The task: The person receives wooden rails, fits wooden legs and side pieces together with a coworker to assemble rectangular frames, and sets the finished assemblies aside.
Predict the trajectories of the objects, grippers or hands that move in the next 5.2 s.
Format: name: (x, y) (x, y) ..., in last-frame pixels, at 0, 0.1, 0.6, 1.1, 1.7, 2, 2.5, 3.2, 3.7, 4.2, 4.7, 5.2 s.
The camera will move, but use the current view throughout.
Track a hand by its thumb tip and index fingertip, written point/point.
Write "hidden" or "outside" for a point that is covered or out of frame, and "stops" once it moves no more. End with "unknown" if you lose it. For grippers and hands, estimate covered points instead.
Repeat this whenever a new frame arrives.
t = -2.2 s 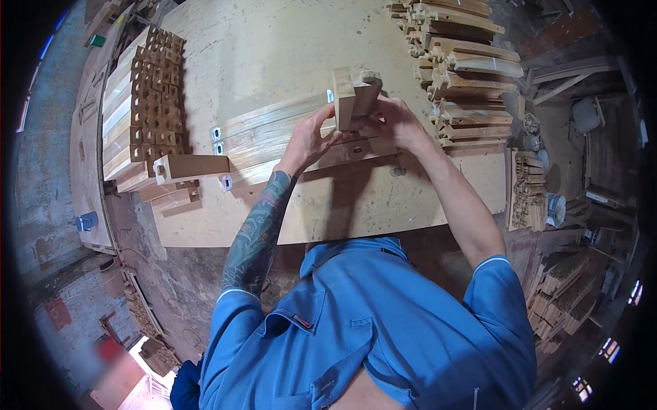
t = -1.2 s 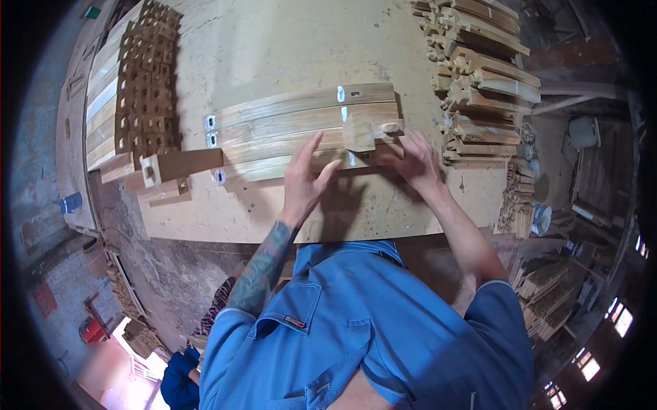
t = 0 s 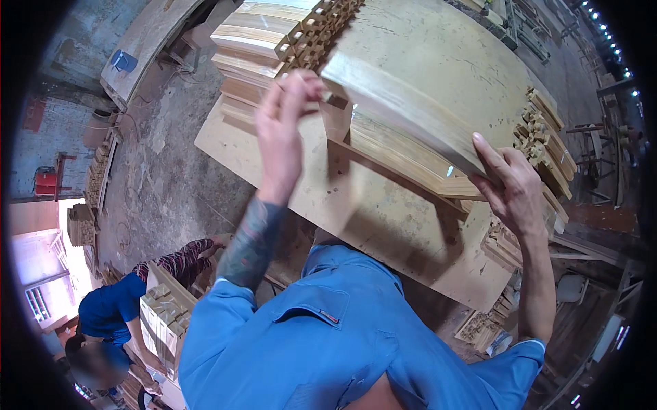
curved wooden rail with mortises: (406, 111) (405, 110) (402, 125) (446, 147) (438, 144) (433, 141) (450, 154) (355, 268) (425, 84) (425, 44) (414, 9) hidden
curved wooden rail with mortises: (395, 162) (395, 162) (395, 162) (395, 162) (395, 162) (395, 162) (395, 162) (409, 163) (467, 79) (481, 52) (475, 32) hidden
square wooden post: (337, 116) (337, 116) (337, 116) (337, 116) (337, 116) (337, 116) (337, 116) (302, 165) (407, 31) (428, 11) hidden hidden
shaped wooden side piece with tenons: (460, 189) (460, 189) (460, 189) (460, 189) (469, 195) (461, 192) (480, 200) (456, 238) (481, 122) (472, 80) (456, 20) hidden
curved wooden rail with mortises: (409, 137) (409, 137) (409, 137) (409, 137) (409, 137) (409, 137) (409, 137) (409, 137) (409, 137) (409, 137) (414, 137) (414, 170)
curved wooden rail with mortises: (403, 148) (403, 148) (403, 148) (403, 148) (403, 148) (403, 148) (403, 148) (403, 148) (403, 148) (403, 148) (408, 152) (400, 193)
left hand: (294, 82)/(315, 79) (277, 36)/(300, 39) (377, 52)/(355, 59) (379, 44)/(349, 35) (496, 201)/(504, 175) (498, 207)/(500, 176) (393, 92)/(384, 68) (292, 189)/(308, 194) (339, 79)/(356, 90) (311, 195)/(315, 203) (343, 97)/(354, 107) (329, 141)/(325, 133)
right hand: (479, 180)/(482, 135) (471, 178)/(469, 135) (471, 180)/(467, 139) (529, 205)/(547, 181) (470, 194)/(471, 187) (463, 188)/(464, 182) (512, 157)/(522, 156) (429, 324)/(462, 277) (452, 152)/(481, 135) (445, 97)/(459, 88) (480, 174)/(481, 176) (478, 213)/(486, 216)

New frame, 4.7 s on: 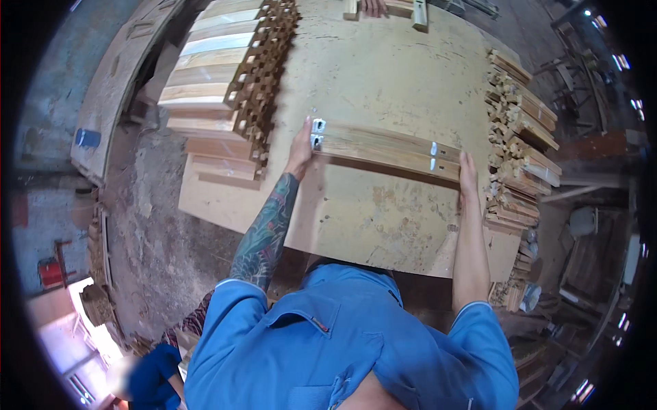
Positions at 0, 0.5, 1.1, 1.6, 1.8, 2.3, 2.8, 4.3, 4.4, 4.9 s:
curved wooden rail with mortises: (388, 138) (396, 173) stops
curved wooden rail with mortises: (386, 156) (390, 199) stops
square wooden post: hidden (224, 175) (217, 178) (349, 279) (362, 261) (365, 245) (361, 172) (321, 146) stops
shaped wooden side piece with tenons: hidden hidden hidden hidden hidden hidden hidden (508, 223) (508, 223) (515, 204)
left hand: (307, 122)/(320, 127) (306, 173)/(300, 163) (251, 194)/(255, 179) (329, 272)/(347, 229) (308, 238)/(318, 239) (348, 278)/(344, 239) (287, 220)/(280, 194) (302, 195)/(295, 182) (352, 211)/(350, 201) (462, 238)/(464, 231)
right hand: (463, 154)/(464, 154) (471, 193)/(479, 192) (442, 234)/(450, 223) (346, 307)/(337, 272) (356, 293)/(358, 262) (372, 259)/(366, 224) (353, 187)/(361, 170) (486, 214)/(487, 213) (511, 218)/(505, 221) (516, 211)/(510, 211)

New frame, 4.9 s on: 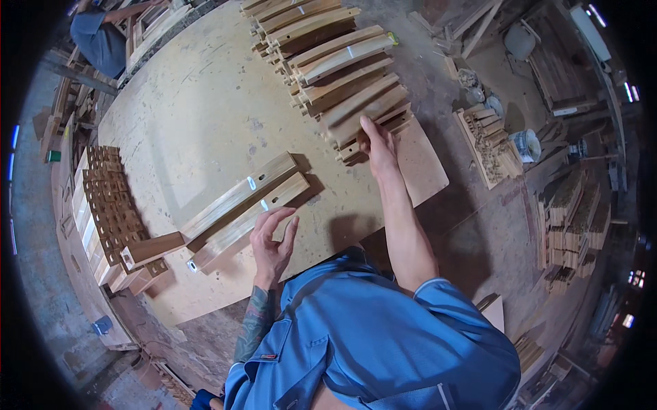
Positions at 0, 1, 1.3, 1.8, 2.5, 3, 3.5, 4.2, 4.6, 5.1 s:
curved wooden rail with mortises: (251, 220) (251, 220) (251, 220) (251, 220) (253, 234) (166, 230) (163, 202) (187, 195) (201, 178) (184, 202)
shaped wooden side piece with tenons: (364, 113) (248, 155) (249, 151) (243, 175) (259, 169) (259, 169) (259, 169) (259, 169) (259, 169) (264, 176)
left hand: (295, 220)/(291, 211) (256, 199)/(244, 172) (257, 184)/(240, 157) (261, 192)/(247, 173) (238, 241)/(255, 240) (197, 267)/(190, 237) (86, 257)/(85, 249) (125, 217)/(123, 206) (110, 217)/(108, 213) (249, 170)/(220, 148)
right hand: (363, 122)/(362, 126) (262, 188)/(251, 169) (259, 171)/(254, 163) (268, 176)/(250, 163) (323, 212)/(305, 199) (235, 244)/(184, 226) (201, 198)/(163, 194) (214, 189)/(172, 184) (255, 163)/(213, 135) (259, 174)/(253, 169)

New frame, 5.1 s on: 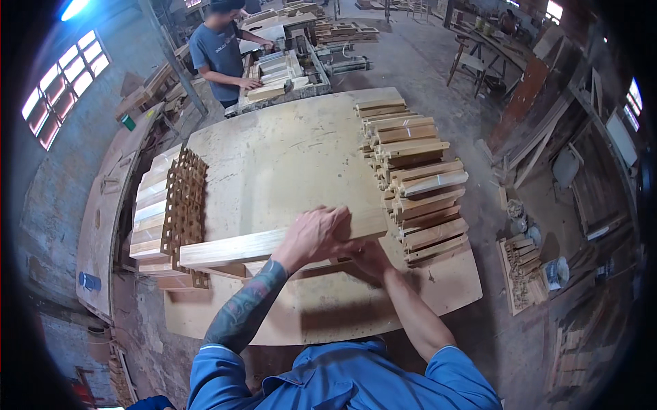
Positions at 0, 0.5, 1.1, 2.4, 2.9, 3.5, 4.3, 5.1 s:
curved wooden rail with mortises: (313, 265) (313, 265) (313, 265) (310, 185) (307, 122) stops
curved wooden rail with mortises: (275, 244) (274, 238) (262, 229) (291, 255) (271, 165) stops
square wooden post: (224, 271) (224, 271) (224, 271) (247, 204) (252, 128) stops
shaped wooden side piece with tenons: (347, 253) (342, 251) (342, 249) (334, 226) (308, 150) stops
left hand: (360, 242)/(341, 218) (356, 238)/(340, 213) (360, 242)/(340, 220) (242, 253)/(232, 241) (238, 331)/(223, 323) (203, 326)/(212, 332) (206, 323)/(212, 339) (206, 324)/(212, 340)
right hand: (346, 250)/(341, 244) (343, 244)/(343, 237) (342, 247)/(347, 237) (334, 276)/(348, 256) (368, 294)/(381, 281) (455, 289)/(476, 295) (454, 284)/(473, 299) (452, 286)/(473, 301)

